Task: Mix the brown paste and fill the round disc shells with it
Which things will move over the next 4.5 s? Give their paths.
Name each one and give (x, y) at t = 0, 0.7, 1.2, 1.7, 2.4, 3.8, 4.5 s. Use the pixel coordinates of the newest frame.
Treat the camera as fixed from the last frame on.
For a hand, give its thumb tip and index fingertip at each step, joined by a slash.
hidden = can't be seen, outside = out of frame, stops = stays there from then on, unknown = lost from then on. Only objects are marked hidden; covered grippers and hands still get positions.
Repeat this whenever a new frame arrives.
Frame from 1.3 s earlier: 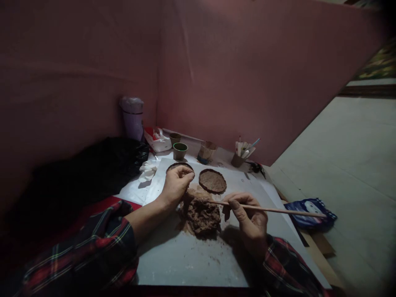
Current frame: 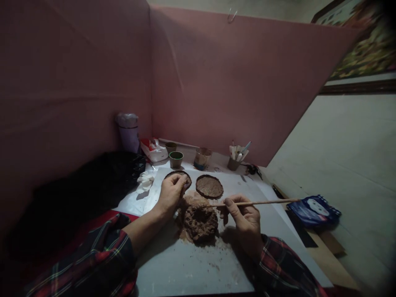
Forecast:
long wooden stick: (249, 204) (253, 222) (257, 202) (257, 195) (255, 193) (263, 197) (268, 197)
paste-smeared clear cup: (202, 158) (202, 158) (202, 158) (202, 158) (201, 157) (197, 184) (200, 199)
left hand: (189, 176)/(186, 186) (185, 174)/(181, 186) (185, 168)/(184, 168) (203, 160)/(199, 149) (200, 161)/(206, 145) (197, 198)/(203, 169) (195, 201)/(212, 186)
right hand: (227, 200)/(225, 208) (223, 218)/(223, 217) (240, 201)/(239, 200) (249, 189)/(250, 191) (248, 188)/(249, 191) (251, 191)/(254, 191) (252, 191)/(256, 192)

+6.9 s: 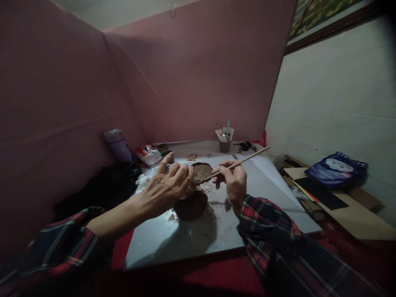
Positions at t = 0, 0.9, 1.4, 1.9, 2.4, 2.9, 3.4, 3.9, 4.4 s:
long wooden stick: (234, 166) (227, 167) (227, 165) (222, 168) (222, 170) (220, 172) (220, 172) (223, 170) (223, 171)
paste-smeared clear cup: (185, 183) (181, 173) (177, 167) (180, 172) (174, 181) (166, 181) (169, 185) (169, 179) (166, 183)
left hand: (185, 182)/(195, 171) (186, 184)/(184, 155) (188, 175)/(179, 148) (190, 179)/(182, 153) (182, 189)/(177, 162) (175, 185)/(167, 163) (177, 189)/(169, 170) (176, 182)/(168, 162) (176, 186)/(172, 171)
right hand: (220, 166)/(224, 166) (217, 166)/(221, 166) (214, 164)/(216, 167) (212, 166)/(213, 170) (219, 164)/(220, 167) (220, 165)/(223, 168) stops

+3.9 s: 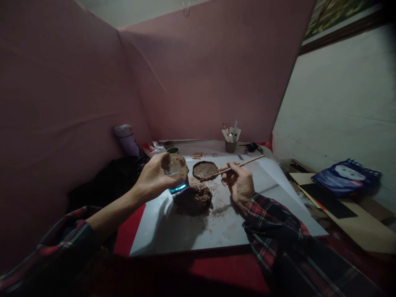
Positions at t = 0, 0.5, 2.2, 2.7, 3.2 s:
long wooden stick: (230, 168) (230, 169) (221, 168) (214, 175) (221, 172)
paste-smeared clear cup: (176, 173) (174, 177) (184, 189) (187, 189) (185, 150)
left hand: (184, 176)/(176, 157) (184, 180)/(180, 166) (186, 196)/(185, 167) (187, 203)/(192, 168) (190, 153)/(186, 135)
right hand: (229, 163)/(232, 165) (229, 163)/(231, 165) (222, 160)/(223, 165) (213, 166)/(214, 172) (225, 161)/(224, 169)

